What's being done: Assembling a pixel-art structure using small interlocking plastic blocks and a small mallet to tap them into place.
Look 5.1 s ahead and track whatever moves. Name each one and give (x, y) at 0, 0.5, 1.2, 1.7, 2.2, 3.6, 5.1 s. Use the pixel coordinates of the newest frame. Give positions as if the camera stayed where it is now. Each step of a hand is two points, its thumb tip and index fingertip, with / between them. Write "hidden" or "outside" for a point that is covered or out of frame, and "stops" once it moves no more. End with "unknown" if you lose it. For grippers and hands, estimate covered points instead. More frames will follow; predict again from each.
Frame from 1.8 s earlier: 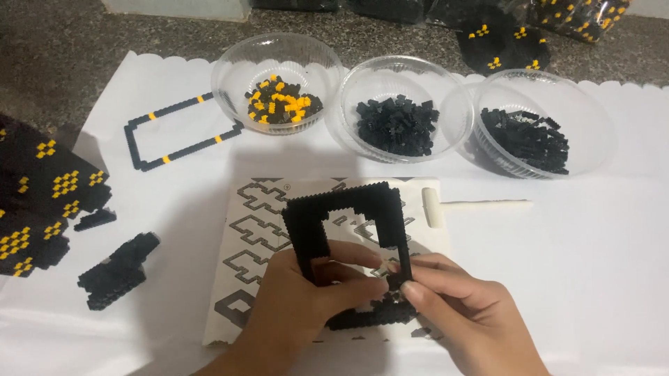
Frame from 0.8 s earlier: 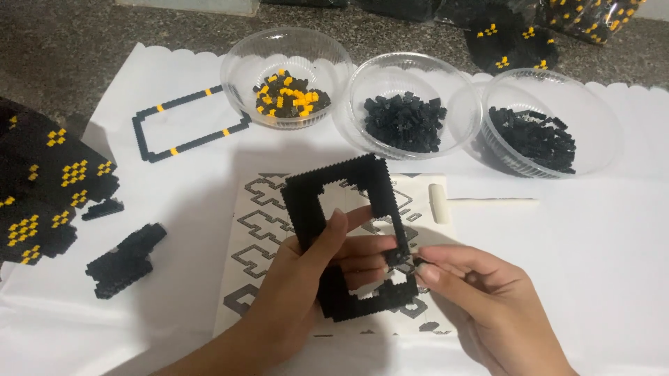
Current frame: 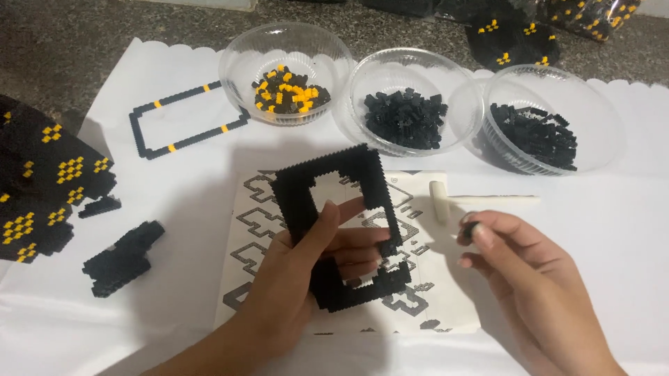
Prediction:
black rectangular block frame: (343, 228) (339, 225) (353, 236) (359, 243) (359, 246) (311, 202) (323, 214)
small black block piece: (468, 232) (491, 219) (418, 266) (412, 274) (409, 276) (493, 215) (483, 225)
left hand: (329, 202)/(362, 204) (327, 197)/(357, 201) (345, 208)/(376, 211) (349, 207)/(380, 217) (353, 210)/(383, 219) (303, 162)/(346, 176) (316, 155)/(354, 173)
right hand: (482, 235)/(467, 227) (505, 219)/(486, 210) (427, 273)/(424, 252) (421, 280)/(418, 255) (418, 281)/(414, 255) (499, 217)/(483, 192) (487, 221)/(472, 200)

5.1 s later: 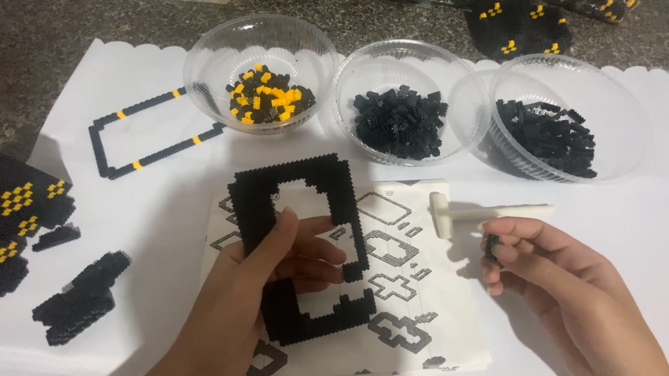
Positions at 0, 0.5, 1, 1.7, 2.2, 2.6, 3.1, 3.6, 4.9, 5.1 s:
small black block piece: (491, 247) (476, 257) (474, 255) (470, 257) (469, 258) stops
left hand: (291, 182)/(341, 194) (281, 194)/(332, 203) (280, 203)/(330, 210) (285, 199)/(335, 209) (289, 199)/(339, 210) (292, 200)/(340, 213) (297, 201)/(343, 215) (297, 205)/(342, 219) (299, 216)/(343, 231) (299, 214)/(343, 229)
right hand: (496, 243)/(478, 216) (488, 249)/(469, 224) (481, 251)/(463, 226) (481, 253)/(463, 228) (480, 250)/(459, 228) (483, 255)/(463, 233) stops

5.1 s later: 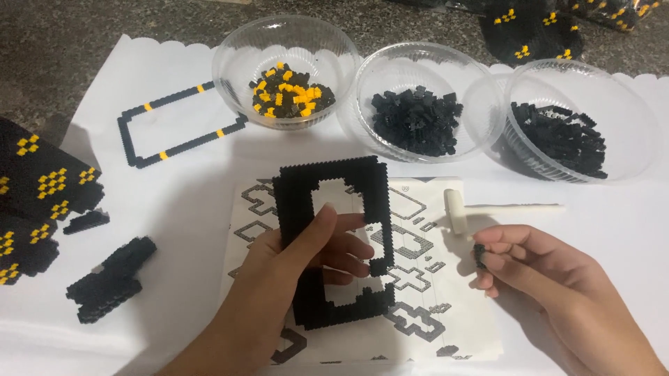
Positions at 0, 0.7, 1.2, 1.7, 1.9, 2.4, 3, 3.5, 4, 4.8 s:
black rectangular block frame: (334, 243) (334, 239) (336, 242) (335, 241) (336, 242) (345, 253) (344, 254) (350, 248) stops
small black block piece: (479, 255) (478, 256) (468, 270) (472, 264) (471, 263) (406, 294) (392, 291) (398, 291) hidden hidden
left hand: (326, 203)/(364, 220) (328, 206)/(364, 223) (343, 225)/(366, 228) (345, 229)/(365, 226) (345, 227)/(368, 224) (347, 227)/(372, 229) (351, 242)/(368, 228) (381, 285)/(382, 233) (374, 269)/(386, 237) (381, 275)/(385, 242)
right hand: (495, 262)/(476, 243) (495, 263)/(475, 242) (482, 282)/(463, 258) (478, 282)/(456, 257) (471, 291)/(449, 264) (416, 310)/(415, 289) (402, 301)/(411, 274) (405, 297)/(406, 265) (406, 297)/(401, 266) (406, 295)/(401, 268)

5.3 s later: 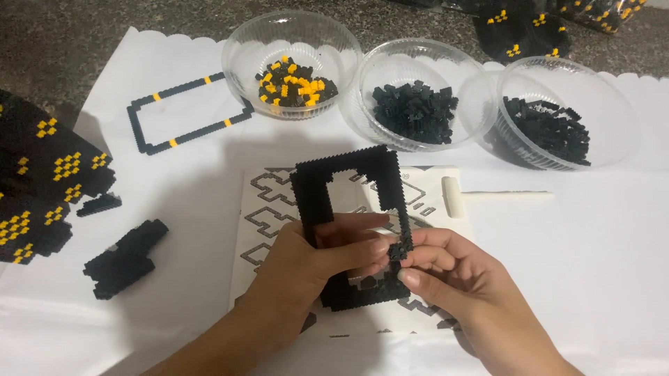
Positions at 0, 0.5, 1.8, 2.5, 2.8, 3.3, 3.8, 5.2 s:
black rectangular block frame: (353, 228) (348, 240) (386, 239) (389, 229) (391, 231) (376, 235) (372, 237) (347, 262)
left hand: (385, 246)/(390, 221) (403, 262)/(412, 228) (405, 275)/(369, 183) (384, 276)/(397, 273) (387, 276)/(399, 274) (365, 280)/(375, 271) (362, 289)/(373, 273) (334, 227)/(323, 203)
right hand: (406, 272)/(402, 247) (404, 292)/(403, 269) (412, 283)/(389, 274) (417, 274)/(413, 277) (410, 279)/(401, 271) (405, 288)/(387, 266) (398, 291)/(382, 286) (395, 295)/(381, 297)

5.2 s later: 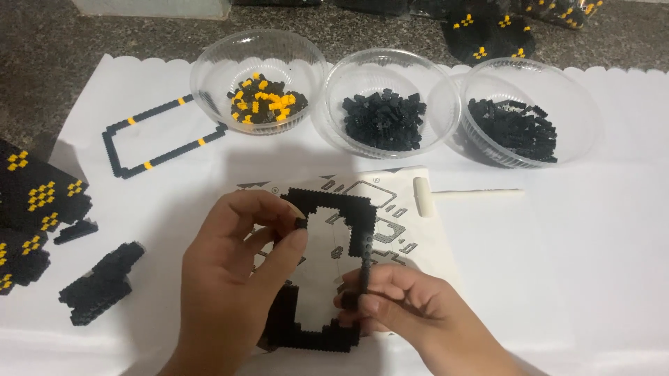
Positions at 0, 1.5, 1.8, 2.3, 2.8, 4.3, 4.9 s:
black rectangular block frame: (319, 269) (385, 210) (386, 210) (387, 209) (388, 210) (385, 214) (386, 205)
left hand: (298, 237)/(286, 215) (349, 276)/(351, 283) (353, 276)/(350, 269) (360, 276)/(350, 280) (354, 274)/(350, 283) (345, 278)/(334, 305) (349, 278)/(340, 244)
right hand: (366, 300)/(354, 302) (397, 278)/(388, 256) (400, 277)/(392, 255) (400, 278)/(393, 256) (399, 278)/(394, 257) (396, 284)/(388, 263) (402, 269)/(399, 256)

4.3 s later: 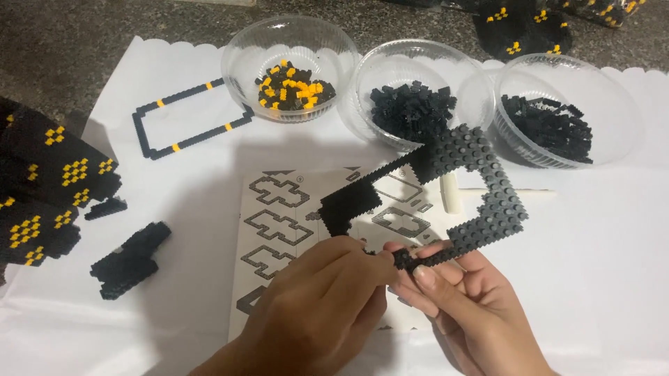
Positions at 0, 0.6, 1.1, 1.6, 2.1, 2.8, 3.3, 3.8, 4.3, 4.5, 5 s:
black rectangular block frame: (421, 206) (416, 198) (419, 190) (424, 193) (424, 194) (426, 194) (430, 193) (431, 192) (411, 205) (364, 226) (342, 239)
small white mallet: (482, 192) (482, 192) (482, 192) (482, 192) (482, 192) (482, 192) (482, 192) (482, 192) (482, 192) (482, 192) (469, 183)
left hand: (383, 266)/(371, 292) (390, 265)/(384, 230) (387, 265)/(387, 226) (395, 276)/(397, 230) (398, 281)/(400, 228) (398, 285)/(395, 239) (400, 289)/(396, 239) (402, 287)/(398, 239) (369, 235)/(373, 198) (337, 219)/(343, 196) (330, 228)/(337, 184)
right hand: (425, 277)/(417, 256) (431, 263)/(427, 250) (443, 248)/(442, 237) (429, 260)/(425, 218) (434, 259)/(431, 227) (435, 264)/(432, 228) (436, 267)/(435, 229) (426, 273)/(433, 229) (411, 271)/(408, 232) (438, 252)/(427, 244) (517, 211)/(497, 190)

